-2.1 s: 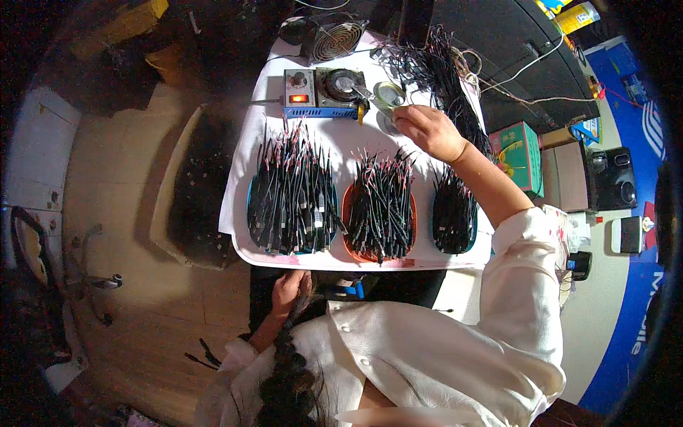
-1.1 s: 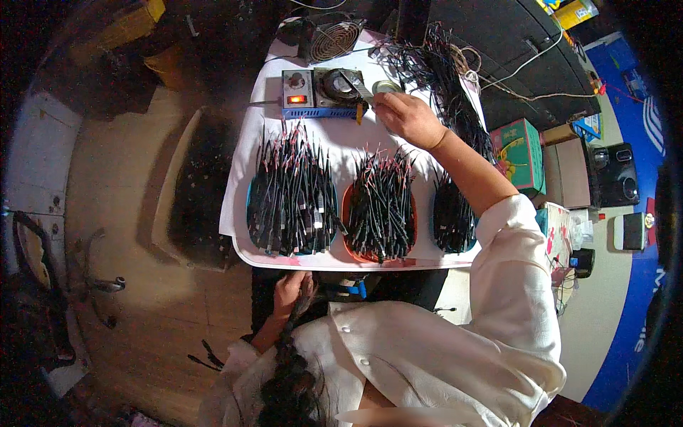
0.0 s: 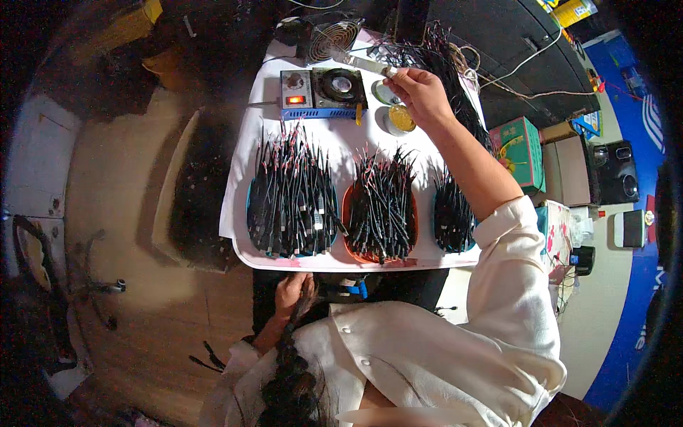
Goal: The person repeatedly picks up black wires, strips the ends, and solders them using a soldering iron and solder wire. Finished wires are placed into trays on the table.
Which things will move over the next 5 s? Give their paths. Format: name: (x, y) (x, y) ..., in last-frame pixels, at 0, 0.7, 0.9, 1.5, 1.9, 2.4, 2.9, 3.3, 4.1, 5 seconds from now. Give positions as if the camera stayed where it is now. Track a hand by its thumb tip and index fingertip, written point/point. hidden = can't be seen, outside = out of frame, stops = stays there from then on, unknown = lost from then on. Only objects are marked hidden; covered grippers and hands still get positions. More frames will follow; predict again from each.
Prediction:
flat metal scraper blade: (361, 63) (360, 75) (354, 78) (349, 73) stops
short black cable with connector: hidden hidden hidden hidden hidden hidden hidden (253, 145) (297, 253) (408, 294)
short black cable with connector: hidden hidden hidden hidden hidden hidden hidden hidden (405, 216) (414, 285)
left hand: (311, 277)/(308, 274) (309, 278)/(307, 273) (309, 280)/(307, 275) (309, 278)/(307, 270) (307, 280)/(307, 272) (309, 278)/(311, 275) (245, 168)/(240, 162) (252, 143)/(248, 142) (288, 253)/(288, 248) (409, 279)/(421, 273)
right hand: (394, 70)/(388, 74) (387, 79)/(382, 84) (381, 79)/(377, 85) (378, 74)/(372, 78) (374, 75)/(372, 81) (392, 71)/(385, 74) (422, 266)/(419, 265) (413, 284)/(408, 288) (406, 225)/(414, 221) (405, 301)/(419, 299)

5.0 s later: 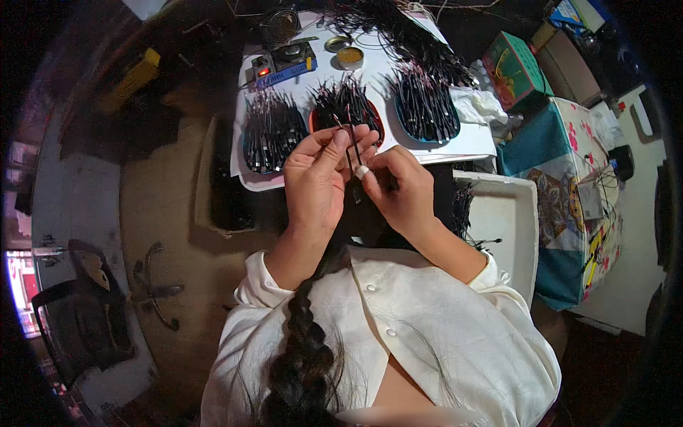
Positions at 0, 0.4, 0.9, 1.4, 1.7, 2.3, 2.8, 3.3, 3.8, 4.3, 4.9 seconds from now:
short black cable with connector: (346, 152) (370, 163) (380, 172) (379, 197) (385, 183) (376, 164) (370, 142) (360, 160) (373, 167) (381, 172) (366, 161)
short black cable with connector: (355, 147) (377, 167) (383, 170) (383, 193) (389, 181) (377, 162) (371, 142) (362, 160) (374, 167) (382, 172) hidden
short black cable with connector: hidden hidden hidden hidden hidden (437, 100) (430, 107) (393, 153) (380, 157) (386, 166) hidden
left hand: (337, 135)/(348, 129) (362, 157)/(367, 155) (374, 172)/(382, 163) (377, 188)/(387, 184) (383, 188)/(388, 180) (377, 159)/(382, 154) (370, 131)/(375, 123) (359, 150)/(369, 147) (370, 158)/(378, 153) (374, 168)/(384, 160) (366, 157)/(371, 161)
right hand: (366, 174)/(375, 167) (389, 180)/(392, 173) (393, 166)/(390, 162) (399, 172)/(392, 168) (397, 170)/(394, 174) (440, 99)/(446, 102) (432, 104)/(439, 100) (395, 159)/(397, 148) (388, 153)/(388, 145) (397, 157)/(386, 153) (417, 53)/(421, 52)

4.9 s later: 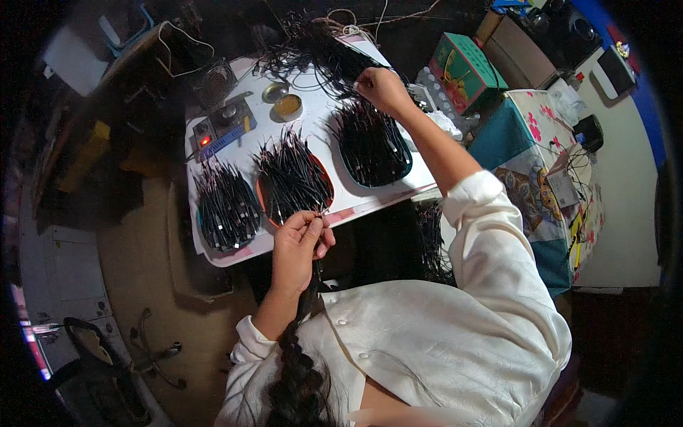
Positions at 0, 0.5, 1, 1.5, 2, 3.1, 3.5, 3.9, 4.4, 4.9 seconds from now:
short black cable with connector: (319, 224) (295, 226) (277, 227) (301, 274) (318, 263) (325, 266) (349, 294) (348, 284) (332, 247) (329, 248)
long thin black wire: hidden (347, 45) (350, 28) (322, 265) (332, 235) (330, 259) (353, 291) (350, 282) hidden hidden
left hand: (319, 220)/(324, 223) (295, 220)/(307, 224) (256, 192)/(272, 193) (284, 242)/(305, 245) (307, 238)/(322, 239) (320, 270)/(332, 251) (343, 297)/(356, 293) (343, 287)/(355, 284) (330, 250)/(341, 250) (325, 250)/(335, 254)
right hand: (356, 86)/(360, 84) (341, 46)/(350, 51) (355, 2)/(352, 11) (347, 264)/(340, 250) (345, 215)/(341, 207) (351, 253)/(337, 240) (367, 279)/(354, 279) (359, 275)/(347, 266) (337, 237)/(331, 237) (330, 234)/(329, 235)

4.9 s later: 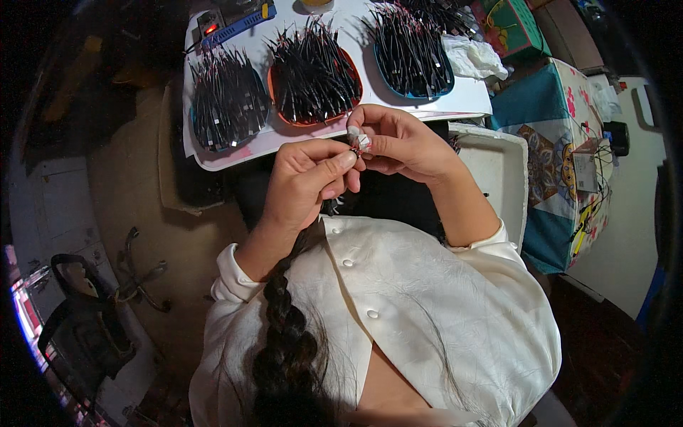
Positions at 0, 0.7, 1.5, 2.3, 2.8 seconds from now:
short black cable with connector: (354, 155) (357, 162) (357, 186) (369, 180) (360, 178)
left hand: (348, 155)/(360, 163) (352, 163)/(362, 171) (350, 190)/(356, 199) (362, 193)/(362, 181) (358, 186)/(363, 181)
right hand: (359, 137)/(354, 139) (361, 146)/(355, 145) (391, 186)/(381, 160) (384, 178)/(384, 180) (384, 179)/(384, 169)

